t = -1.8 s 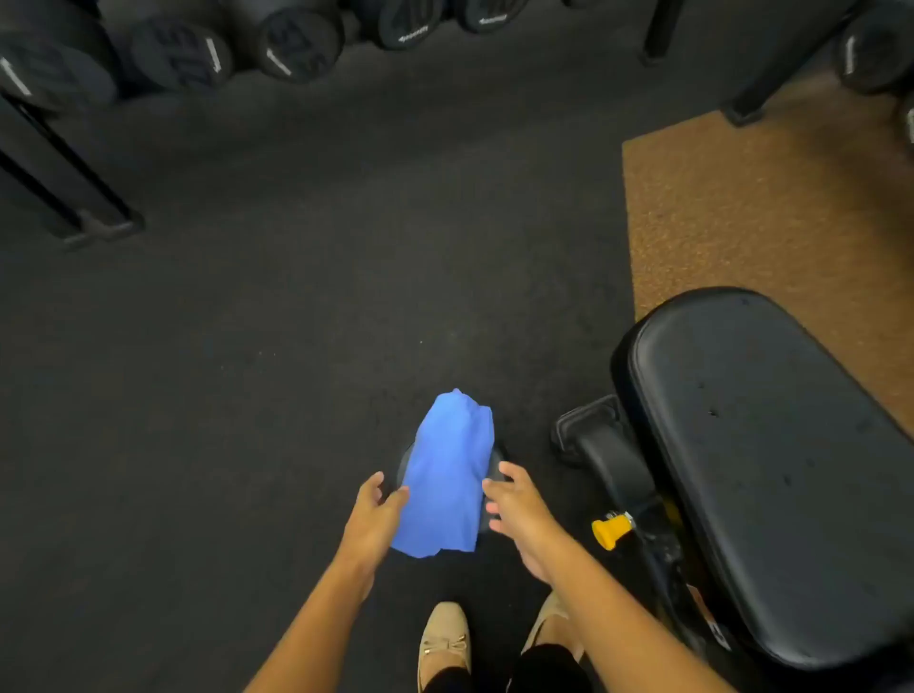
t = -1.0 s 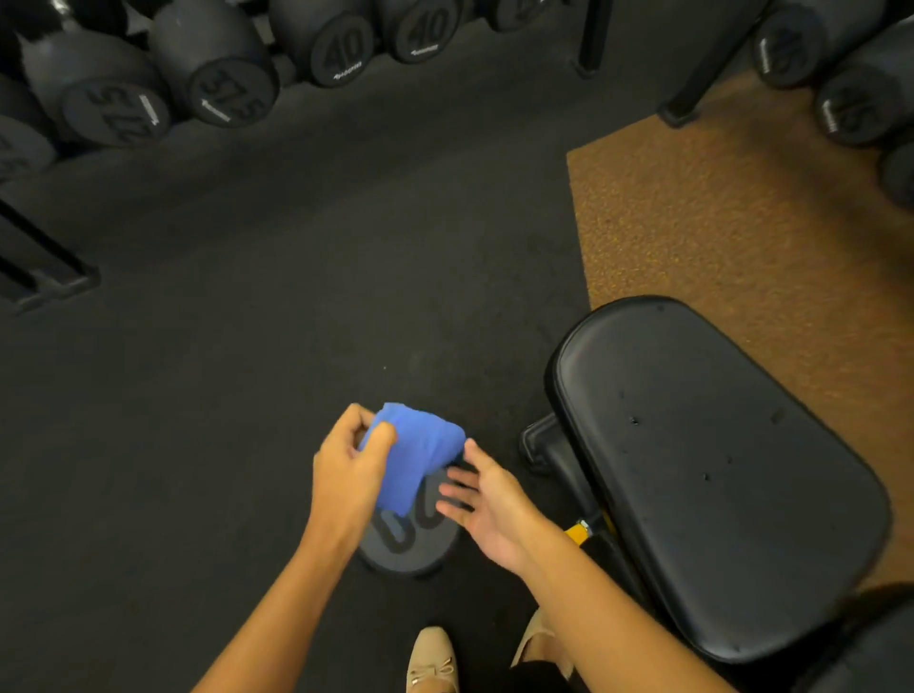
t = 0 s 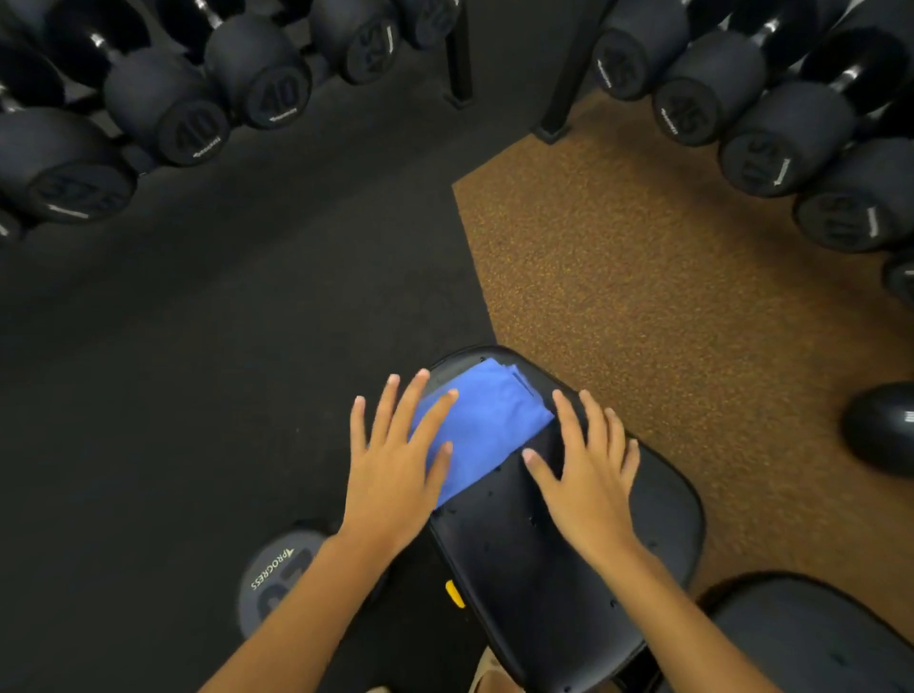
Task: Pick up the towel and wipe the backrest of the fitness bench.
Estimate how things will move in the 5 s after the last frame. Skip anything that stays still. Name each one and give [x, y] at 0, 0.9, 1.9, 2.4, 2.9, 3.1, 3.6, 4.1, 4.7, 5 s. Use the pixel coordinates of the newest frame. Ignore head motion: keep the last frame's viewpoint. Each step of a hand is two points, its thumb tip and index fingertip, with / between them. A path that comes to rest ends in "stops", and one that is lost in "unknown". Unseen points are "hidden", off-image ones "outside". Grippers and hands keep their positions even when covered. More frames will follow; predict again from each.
blue towel: [474, 424] [441, 400] [486, 417] [489, 430] [487, 467] [473, 479] [461, 459] [470, 432] [498, 417] [498, 445]
left hand: [444, 441]/[445, 394] [480, 388]/[473, 358] [531, 414]/[527, 382] [538, 430]/[532, 392] [525, 475]/[523, 433] [491, 498]/[486, 456] [487, 468]/[479, 428] [518, 429]/[507, 390] [553, 415]/[550, 380] [544, 460]/[550, 420]
right hand: [531, 445]/[560, 391] [510, 488]/[561, 434] [536, 512]/[592, 460] [539, 515]/[590, 461] [540, 518]/[591, 460] [541, 519]/[592, 459] [541, 524]/[591, 457] [544, 518]/[592, 458] [542, 516]/[598, 460] [547, 527]/[599, 470]

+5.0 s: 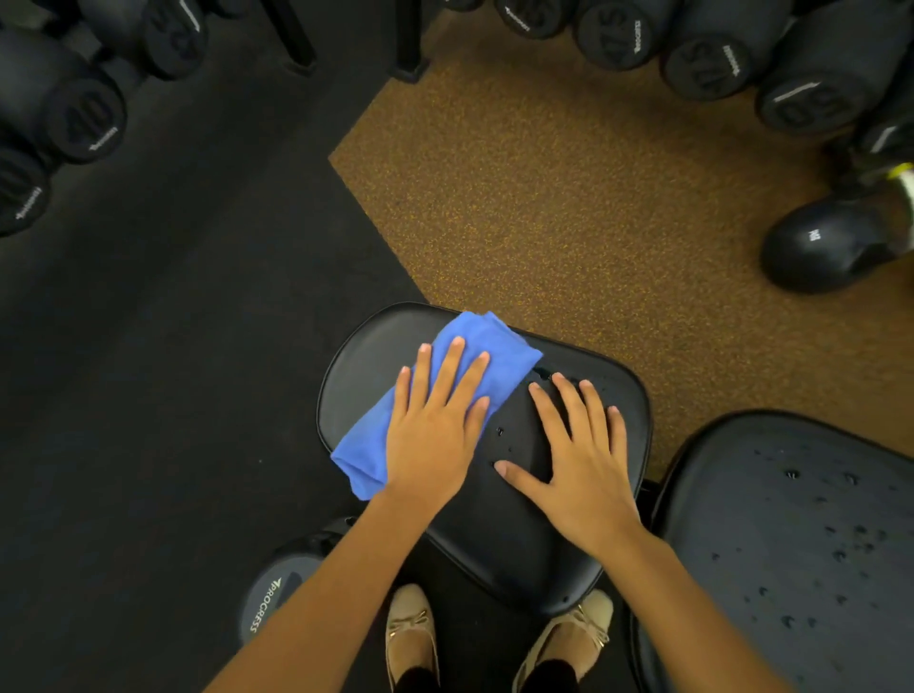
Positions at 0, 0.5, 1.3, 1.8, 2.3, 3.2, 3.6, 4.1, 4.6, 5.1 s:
blue towel: [436, 400] [437, 416] [494, 446] [546, 420] [536, 421] [589, 461] [570, 500] [543, 551] [525, 544] [539, 558]
left hand: [480, 397]/[476, 357] [481, 406]/[473, 368] [440, 391]/[439, 353] [441, 392]/[439, 355] [444, 392]/[442, 355] [460, 411]/[456, 367] stops
right hand: [501, 460]/[537, 386] [509, 466]/[550, 386] [460, 423]/[505, 380] [525, 389]/[543, 350] [525, 390]/[519, 352] [583, 435]/[584, 392] [565, 474]/[571, 427] [533, 543]/[537, 486] [502, 539]/[512, 489] [506, 546]/[538, 498]

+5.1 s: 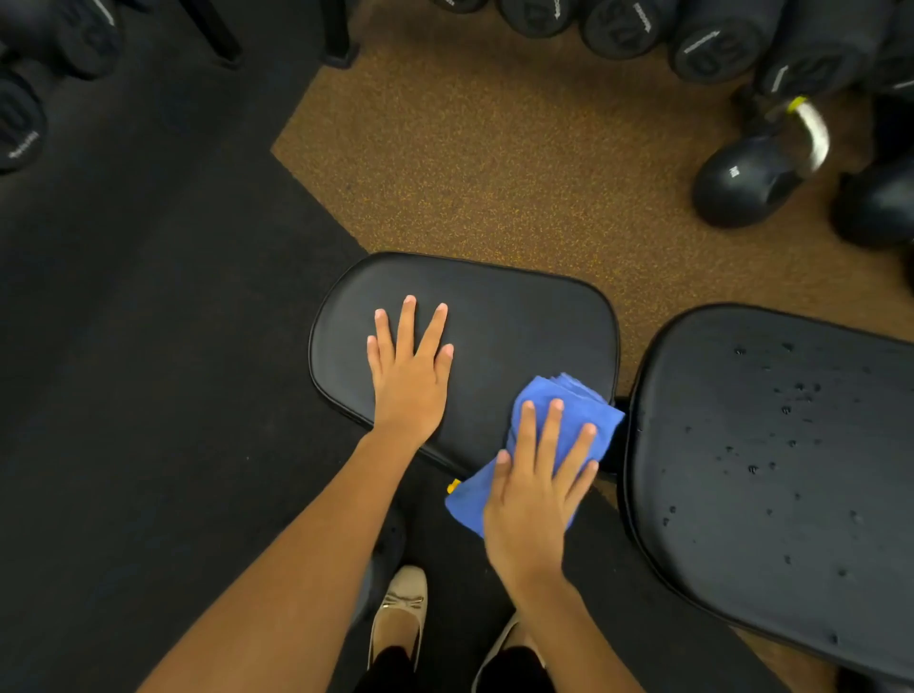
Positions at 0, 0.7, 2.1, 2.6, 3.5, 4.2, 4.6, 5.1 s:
blue towel: [537, 457] [478, 441] [548, 335] [515, 367] [562, 422] [503, 404] [461, 411] [523, 449]
left hand: [444, 342]/[438, 301] [444, 343]/[438, 300] [446, 341]/[439, 312] [448, 336]/[440, 313] [446, 344]/[440, 311] [423, 327]/[424, 303] [467, 350]/[440, 319] [561, 391]/[540, 391]
right hand: [506, 451]/[529, 407] [455, 449]/[460, 407] [542, 295]/[548, 260] [499, 351]/[498, 313] [558, 402]/[555, 359] [490, 403]/[478, 357] [454, 436]/[459, 368] [497, 442]/[529, 417]

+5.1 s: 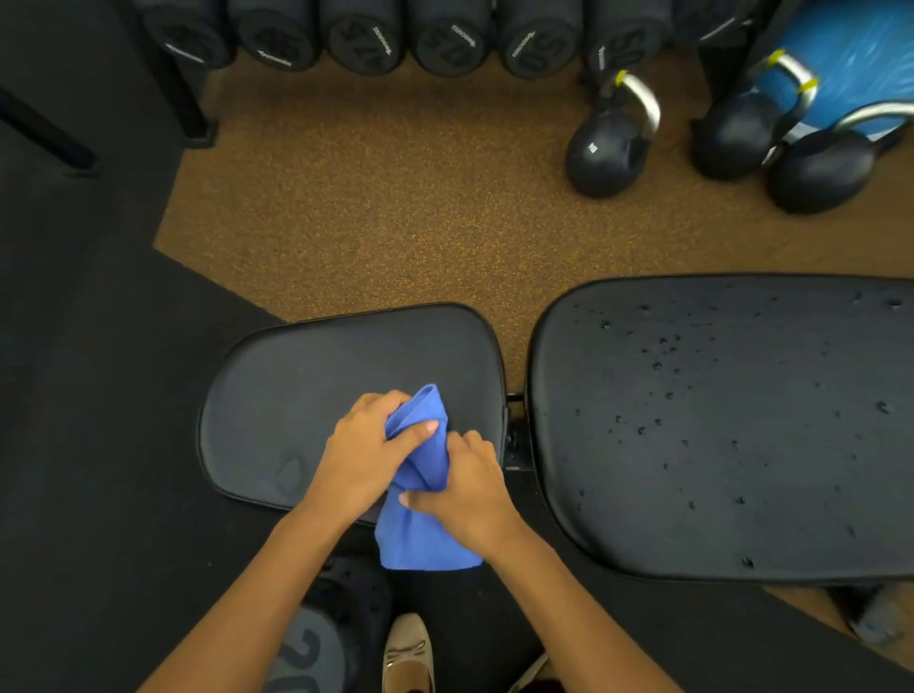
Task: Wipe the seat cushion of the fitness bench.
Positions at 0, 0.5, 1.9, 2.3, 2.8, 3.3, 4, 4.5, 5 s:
blue towel: [423, 486] [567, 442] [587, 355] [592, 343] [602, 343] [603, 373] [609, 486] [609, 483] [611, 464]
left hand: [441, 420]/[421, 427] [581, 364]/[565, 316] [625, 340]/[610, 308] [635, 327]/[618, 296] [644, 333]/[632, 299] [646, 360]/[626, 327] [631, 460]/[593, 424] [631, 450]/[592, 415] [640, 430]/[599, 401]
right hand: [398, 487]/[428, 451] [565, 438]/[573, 401] [687, 411]/[701, 345] [689, 410]/[703, 343] [671, 413]/[700, 345] [677, 408]/[707, 341] [704, 428]/[710, 350] stops

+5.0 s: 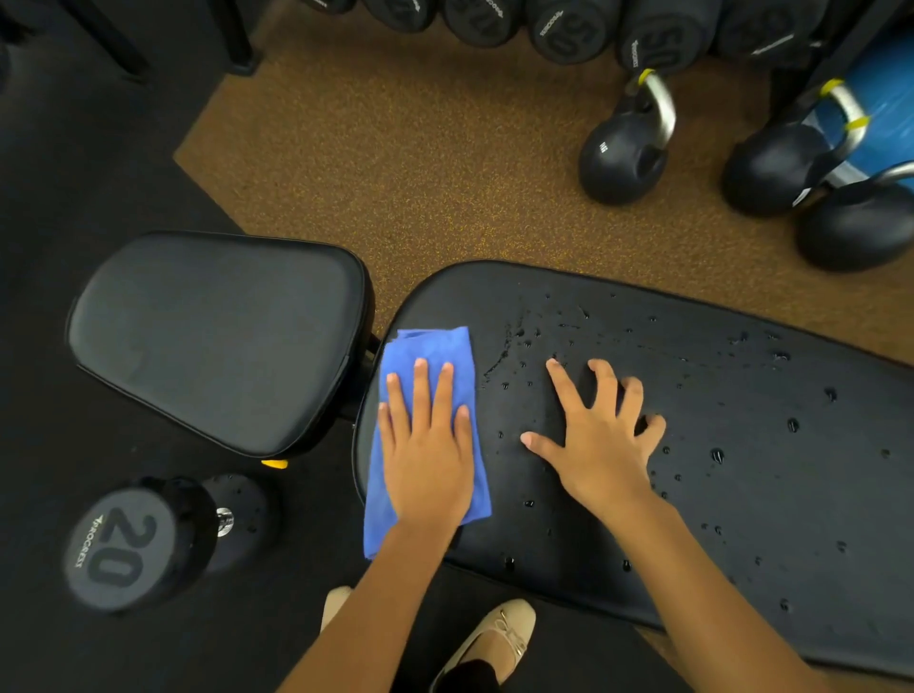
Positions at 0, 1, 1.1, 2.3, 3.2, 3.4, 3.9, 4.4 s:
blue towel: [426, 434] [468, 345] [489, 362] [515, 332] [480, 392] [507, 446] [496, 501] [495, 507]
left hand: [461, 409]/[441, 374] [510, 329]/[495, 297] [529, 357]/[520, 320] [559, 321]/[549, 284] [521, 376]/[509, 342] [549, 438]/[544, 391] [533, 493]/[527, 443] [532, 500]/[526, 450]
right hand: [526, 422]/[558, 350] [550, 444]/[574, 392] [553, 439]/[576, 393] [552, 450]/[596, 388] [558, 455]/[600, 375] [569, 456]/[599, 375] [596, 463]/[597, 383] [601, 457]/[617, 388]

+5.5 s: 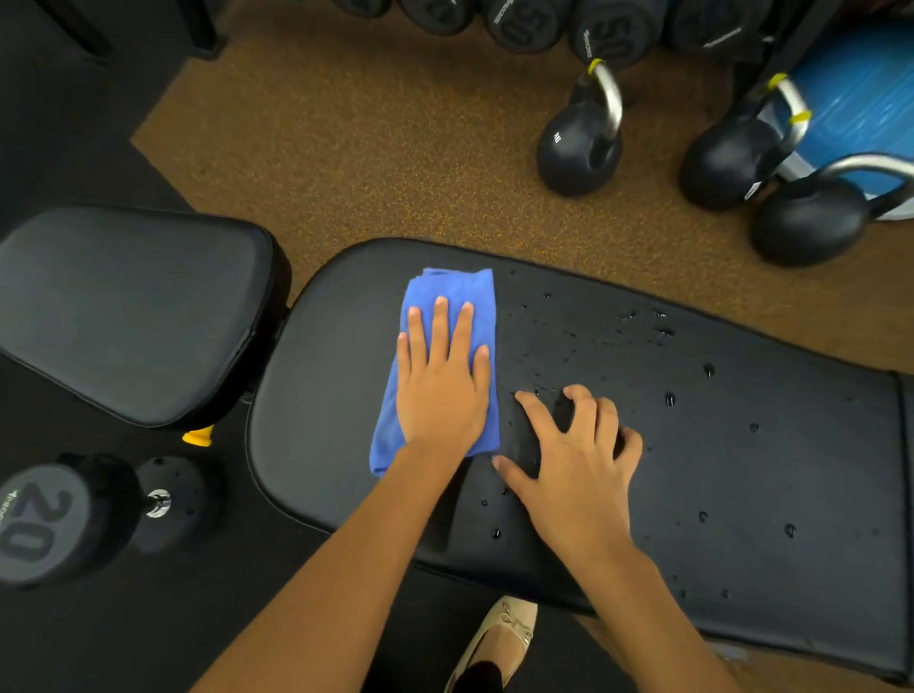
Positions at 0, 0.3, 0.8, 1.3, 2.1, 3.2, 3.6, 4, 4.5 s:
blue towel: [440, 369] [440, 382] [451, 337] [487, 325] [528, 434] [542, 369] [592, 428] [566, 496] [579, 527]
left hand: [480, 351]/[461, 315] [478, 369]/[471, 328] [486, 317]/[479, 285] [522, 308]/[523, 270] [444, 393]/[436, 349] [447, 401]/[447, 357] [461, 419]/[468, 371] stops
right hand: [499, 464]/[531, 400] [501, 467]/[532, 403] [502, 470]/[533, 403] [500, 470]/[554, 413] [510, 426]/[525, 383] [526, 358]/[527, 315] [582, 425]/[575, 367] [553, 497]/[549, 427] [570, 535]/[567, 457]

